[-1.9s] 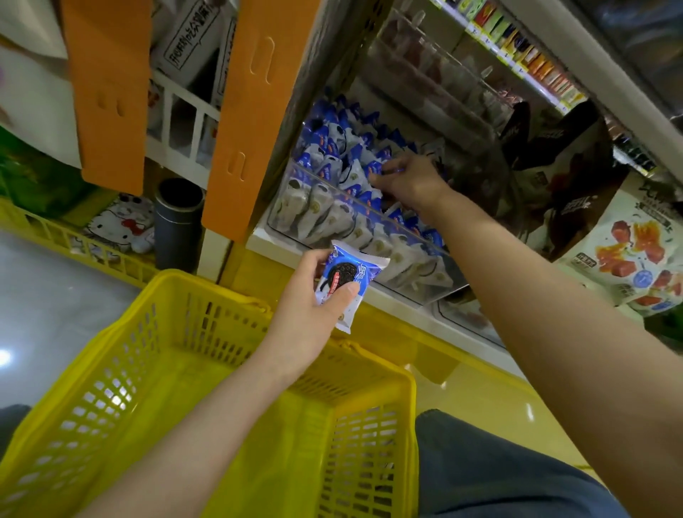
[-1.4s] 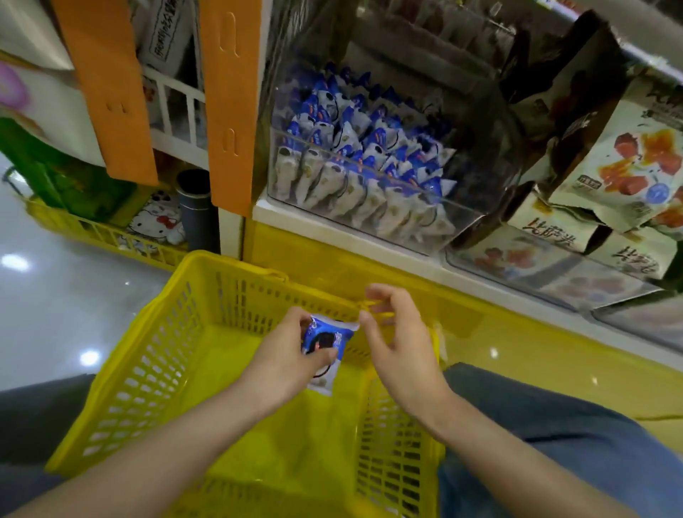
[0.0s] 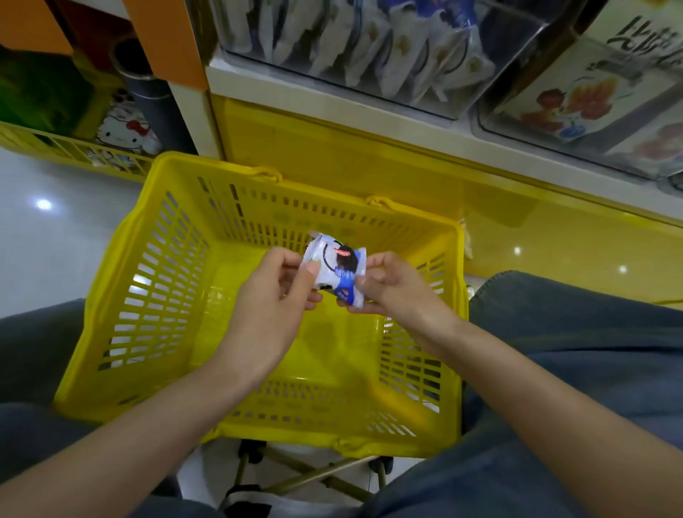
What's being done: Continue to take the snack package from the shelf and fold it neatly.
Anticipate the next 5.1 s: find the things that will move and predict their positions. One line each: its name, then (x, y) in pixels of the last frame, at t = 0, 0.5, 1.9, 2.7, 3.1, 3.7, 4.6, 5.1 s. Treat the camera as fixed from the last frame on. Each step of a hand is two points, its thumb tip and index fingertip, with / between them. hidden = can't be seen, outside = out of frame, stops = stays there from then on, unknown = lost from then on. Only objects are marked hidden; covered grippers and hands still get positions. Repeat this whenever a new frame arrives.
blue and white cookie snack packet: (336, 269) (337, 316) (330, 240) (325, 268) (334, 269) (322, 273) (334, 227) (348, 186)
left hand: (312, 258)/(312, 268) (328, 276)/(325, 296) (337, 243)/(347, 236) (323, 245)/(337, 271) (329, 252)/(350, 253) (325, 257)/(332, 251) (329, 224)/(327, 224) (353, 198)/(341, 173)
right hand: (351, 276)/(354, 268) (325, 289)/(325, 285) (341, 233)/(329, 229) (331, 244)/(330, 243) (348, 239)/(344, 247) (340, 255)/(334, 249) (363, 213)/(329, 231) (370, 203)/(359, 204)

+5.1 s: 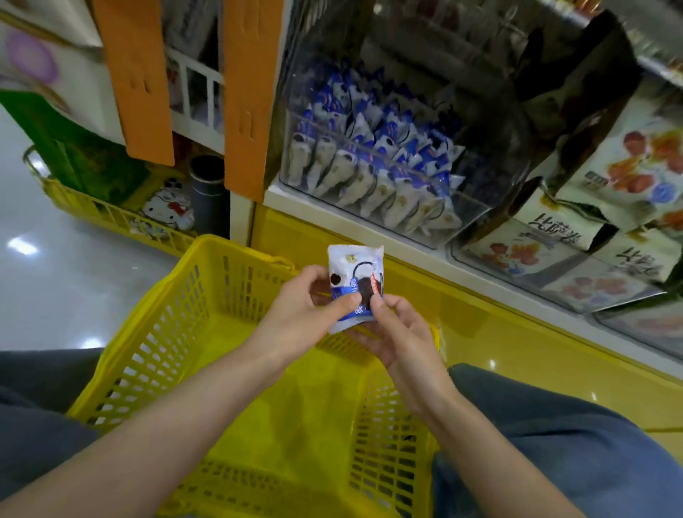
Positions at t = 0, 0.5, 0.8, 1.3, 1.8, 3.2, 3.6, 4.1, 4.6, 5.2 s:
blue and white cookie snack packet: (355, 284) (352, 218) (324, 207) (332, 210) (344, 228) (363, 290) (448, 111) (419, 135) (393, 130) hidden
blue and white cookie snack packet: hidden hidden hidden hidden (435, 108) (346, 333) (350, 272) (335, 234) (334, 233) (340, 265)
left hand: (358, 293)/(351, 274) (347, 226)/(342, 211) (333, 203)/(324, 184) (342, 203)/(334, 184) (345, 219)/(336, 203) (369, 306)/(357, 273) (352, 269)/(345, 245) (340, 230)/(328, 203) (341, 231)/(329, 205) (341, 255)/(337, 234)
right hand: (371, 299)/(361, 299) (361, 221)/(361, 216) (416, 108)/(411, 109) (387, 136)/(401, 144) (444, 88)/(452, 85) (371, 281)/(366, 293) (451, 98)/(467, 97) (414, 138)/(429, 136) (387, 130)/(390, 144) (424, 134)/(410, 130)

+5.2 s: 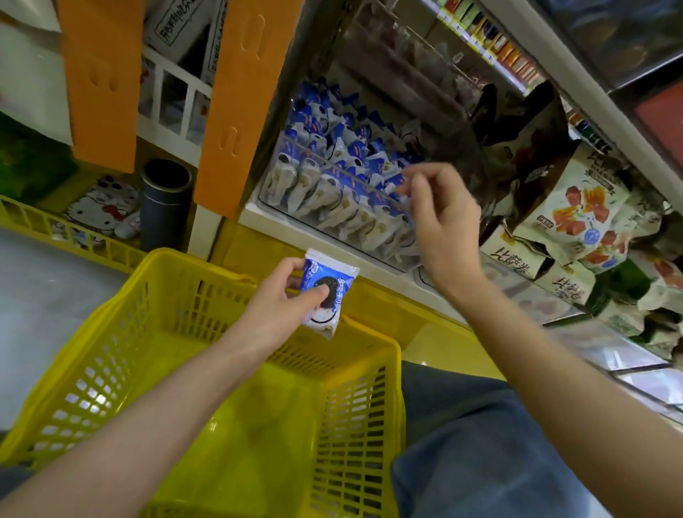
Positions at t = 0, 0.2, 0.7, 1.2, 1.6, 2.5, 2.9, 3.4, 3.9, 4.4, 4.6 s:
blue and white cookie snack packet: (324, 292) (324, 309) (314, 348) (306, 370) (310, 359) (303, 403) (322, 376) (300, 376) (308, 377) (302, 369) (300, 363)
left hand: (327, 282)/(321, 260) (322, 296)/(322, 280) (320, 326)/(320, 316) (308, 325)/(311, 337) (297, 369)/(288, 354) (301, 359)/(302, 375) (316, 360)/(308, 349) (314, 347)/(305, 350) (307, 354)/(297, 347) (309, 359)/(294, 337) (304, 353)/(288, 335)
right hand: (416, 174)/(403, 169) (351, 289)/(351, 272) (324, 329)/(327, 324) (316, 340)/(315, 340) (330, 358)/(329, 354) (308, 368)/(307, 370) (334, 347)/(332, 352) (308, 364)/(305, 344) (323, 355)/(315, 353) (320, 368)/(305, 351) (319, 363)/(307, 344)

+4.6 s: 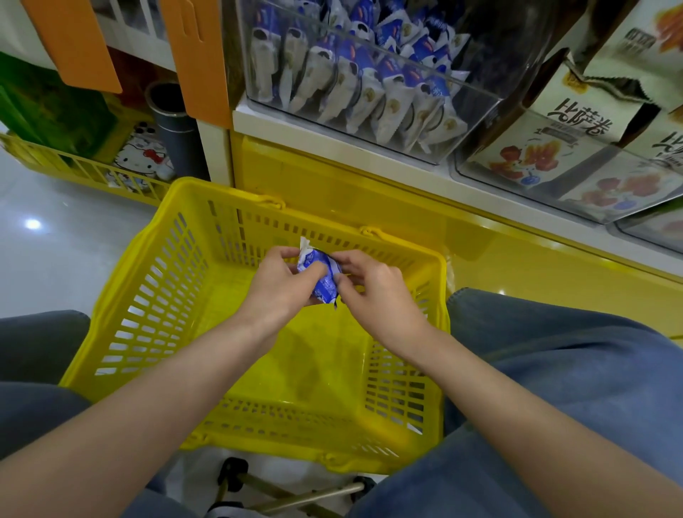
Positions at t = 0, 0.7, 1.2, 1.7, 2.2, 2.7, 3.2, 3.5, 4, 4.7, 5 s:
blue and white cookie snack packet: (319, 273) (339, 273) (349, 255) (341, 247) (344, 199) (322, 121) (314, 125) (326, 139) (337, 135) (343, 154) (336, 151)
blue and white cookie snack packet: hidden hidden hidden hidden hidden hidden hidden (414, 31) outside (320, 188) (300, 160)
left hand: (322, 263)/(307, 247) (344, 265)/(349, 262) (347, 263)/(346, 257) (330, 233)/(332, 222) (339, 184)/(343, 173) (317, 107)/(320, 90) (307, 106)/(309, 90) (316, 124)/(326, 115) (324, 122)/(335, 120) (330, 134)/(360, 143) (344, 127)/(338, 119)
right hand: (337, 272)/(325, 254) (351, 254)/(338, 264) (353, 236)/(347, 233) (342, 247)/(347, 227) (362, 208)/(358, 204) (407, 3)/(416, 1) (404, 43)/(422, 52) (402, 40)/(413, 48) outside (374, 117)/(351, 126) (347, 155)/(341, 108)

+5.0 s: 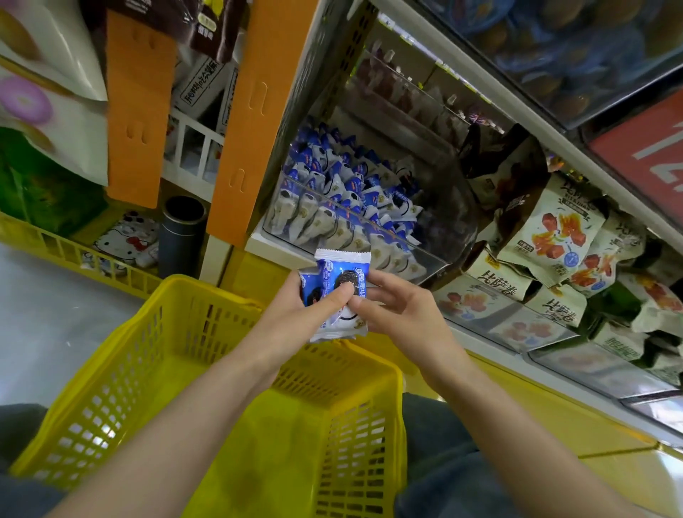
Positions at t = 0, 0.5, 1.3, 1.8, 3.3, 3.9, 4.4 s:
blue and white cookie snack packet: (341, 292) (421, 189) (386, 205) (380, 206) hidden hidden hidden
blue and white cookie snack packet: (313, 294) (317, 282) (315, 277) (319, 287) (326, 365) (329, 325) (317, 349)
left hand: (353, 280)/(341, 266) (307, 262)/(316, 261) (306, 258)/(312, 261) (314, 266)/(319, 266) (329, 324)/(333, 336) (311, 300)/(319, 303) (314, 311)/(320, 321)
right hand: (349, 296)/(349, 265) (425, 194)/(433, 175) (379, 209)/(387, 207) (377, 198)/(380, 194) (332, 330)/(336, 335) (340, 341)/(350, 328) (317, 340)/(326, 326)

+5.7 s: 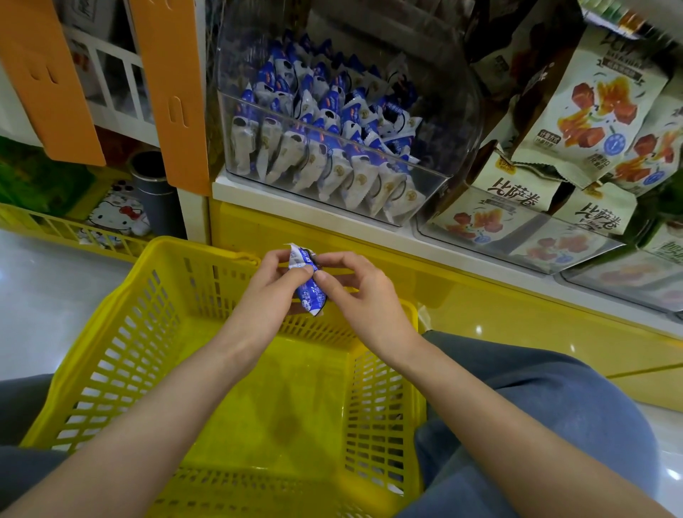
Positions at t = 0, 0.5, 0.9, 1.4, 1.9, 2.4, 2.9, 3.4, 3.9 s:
blue and white cookie snack packet: (306, 280) (307, 289) (294, 279) (327, 303) (326, 278) (311, 248) (286, 191) (273, 173) (269, 178)
left hand: (309, 261)/(310, 249) (311, 273)/(303, 262) (291, 258)/(274, 250) (333, 272)/(335, 278) (315, 258)/(334, 266) (310, 231)/(300, 213) (293, 190)/(280, 159) (280, 171)/(263, 141) (275, 173)/(256, 145)
right hand: (314, 270)/(311, 256) (327, 277)/(315, 258) (320, 286)/(306, 262) (333, 261)/(327, 274) (336, 255)/(326, 256) (314, 287)/(314, 258) (382, 111)/(382, 80) (402, 126)/(390, 129) (389, 149)/(393, 126)

